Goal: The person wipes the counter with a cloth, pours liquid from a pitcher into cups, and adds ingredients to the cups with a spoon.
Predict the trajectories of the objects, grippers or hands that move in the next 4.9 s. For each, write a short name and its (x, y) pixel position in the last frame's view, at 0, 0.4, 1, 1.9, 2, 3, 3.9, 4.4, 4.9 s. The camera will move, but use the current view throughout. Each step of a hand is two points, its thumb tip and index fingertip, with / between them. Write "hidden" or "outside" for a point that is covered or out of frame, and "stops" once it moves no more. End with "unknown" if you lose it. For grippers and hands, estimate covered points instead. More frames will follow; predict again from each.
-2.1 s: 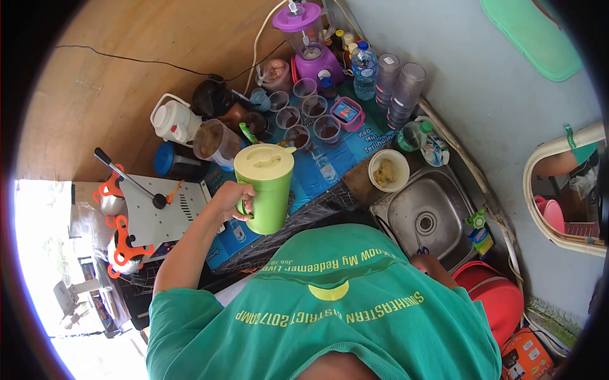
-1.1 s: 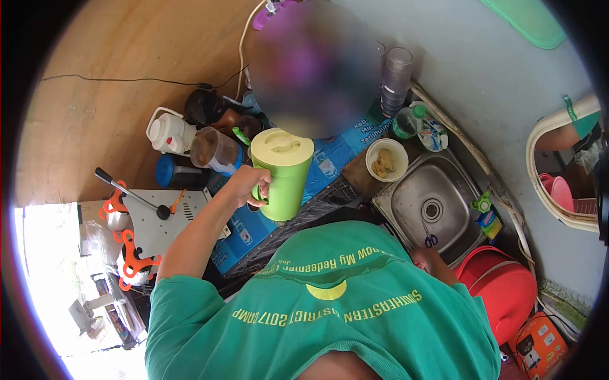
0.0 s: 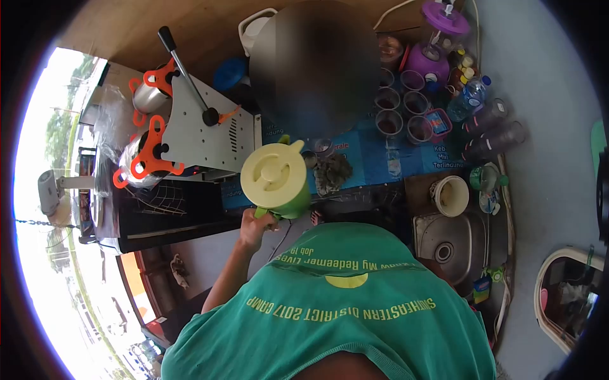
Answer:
green pitcher with pale yellow lid: (277, 180) (257, 158) (267, 132) stops
crumpled grey cloth: (332, 173) (332, 173) (332, 173) (335, 168) (335, 167) (384, 130) (363, 164) (385, 132) (343, 162)
clear plastic cup with brown contents: (388, 122) (388, 122) (388, 122) (388, 124) (389, 124) (417, 200) (400, 163) (409, 196) (389, 150)
left hand: (273, 217)/(275, 220) (257, 187)/(258, 191) (268, 152)/(269, 154) (334, 183)/(330, 169) (333, 183)/(332, 171) (395, 139)/(395, 130) (362, 177)/(372, 168) (391, 141)/(395, 139) (341, 187)/(349, 175)
right hand: (412, 270)/(415, 276) (395, 273)/(398, 280) (377, 265)/(385, 269) (373, 122)/(395, 116) (374, 124)/(395, 118) (405, 206)/(422, 185) (387, 169)/(402, 149) (397, 203)/(412, 181) (376, 152)/(384, 139)

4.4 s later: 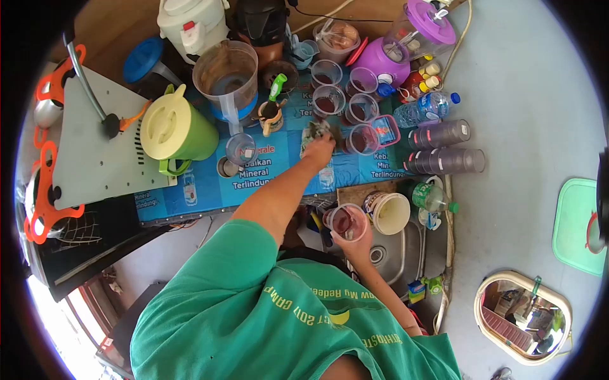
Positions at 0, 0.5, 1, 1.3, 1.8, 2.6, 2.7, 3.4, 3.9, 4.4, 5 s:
crumpled grey cloth: (320, 134) (267, 169) (271, 175) stops
clear plastic cup with brown contents: (346, 222) (324, 167) hidden hidden hidden (314, 130) (314, 130) (314, 130) (314, 130) (314, 130) (317, 138)
left hand: (327, 148)/(331, 145) (265, 201)/(274, 188) (212, 296)/(212, 289) (220, 303)/(220, 296) (214, 294)/(214, 291) (245, 151)/(238, 151) (259, 128)/(256, 128) (273, 98)/(268, 96) (294, 101)/(284, 99) (325, 139)/(323, 134) (334, 132)/(327, 128)
right hand: (332, 231)/(351, 206) (309, 168)/(321, 152) (292, 138)/(313, 125) (233, 151)/(243, 132) (229, 163)/(228, 148) (337, 222)/(336, 216) (347, 232)/(346, 226) (330, 284)/(330, 281) (351, 289)/(353, 286) (347, 244)/(347, 240) (325, 141)/(321, 151)

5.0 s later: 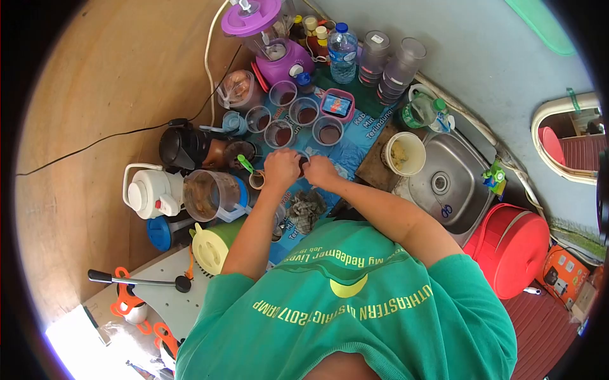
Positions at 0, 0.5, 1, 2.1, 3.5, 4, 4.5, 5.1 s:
clear plastic cup with brown contents: (300, 163) (304, 152) stops
left hand: (298, 155)/(293, 157) (298, 143)/(295, 145) (305, 151)/(300, 152) (300, 144)/(296, 147) stops
right hand: (305, 161)/(311, 169) (309, 156)/(317, 159) (312, 155)/(319, 158) (313, 153)/(318, 154) stops

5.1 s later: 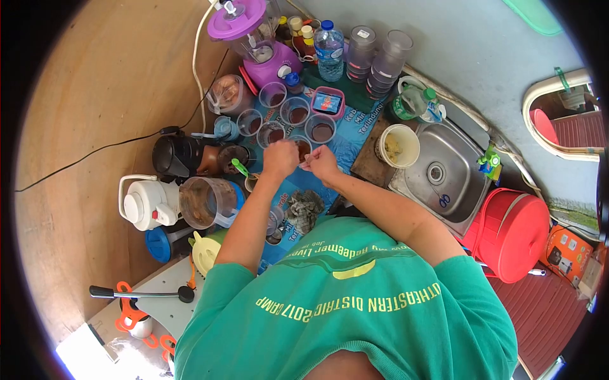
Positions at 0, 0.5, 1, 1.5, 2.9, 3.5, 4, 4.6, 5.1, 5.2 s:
left hand: (296, 144)/(291, 147) (294, 139)/(289, 142) (298, 146)/(293, 148) (292, 138)/(287, 140) (349, 157)/(341, 137) (357, 163)/(350, 145) (345, 161)/(337, 146) (342, 160)/(334, 149) (329, 156)/(322, 148) (325, 154)/(317, 147)
right hand: (306, 152)/(311, 152) (305, 151)/(310, 152) (305, 151)/(310, 152) (302, 155)/(310, 152) (433, 262)/(429, 264) (401, 276)/(397, 281) (403, 271)/(398, 278) (409, 267)/(404, 274) stops

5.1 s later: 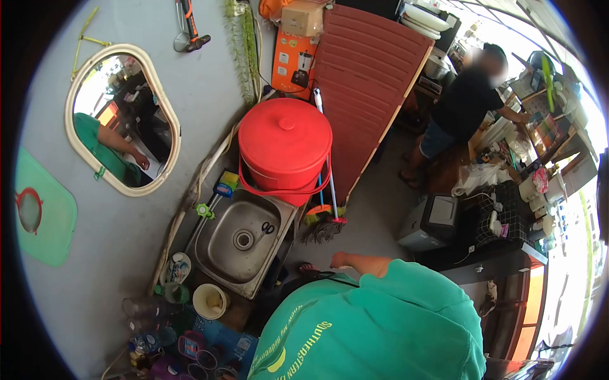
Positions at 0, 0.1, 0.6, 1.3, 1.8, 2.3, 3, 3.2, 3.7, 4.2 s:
small metal spoon: hidden hidden hidden (221, 377) (219, 376) (218, 375) (219, 377) outside stops
left hand: (223, 357)/(219, 360) (222, 360)/(219, 363) (222, 373)/(223, 377) (219, 377)/(222, 379) (215, 376)/(218, 378) (216, 376)/(219, 379) (218, 379)/outside outside stops
right hand: (329, 266)/(335, 266) (329, 264)/(335, 265) (318, 265)/(323, 263) (314, 257)/(317, 256) (308, 262)/(313, 263) (304, 265)/(309, 264) (301, 267)/(304, 266) (303, 266)/(306, 264) (304, 268)/(307, 267) (317, 270)/(319, 269)

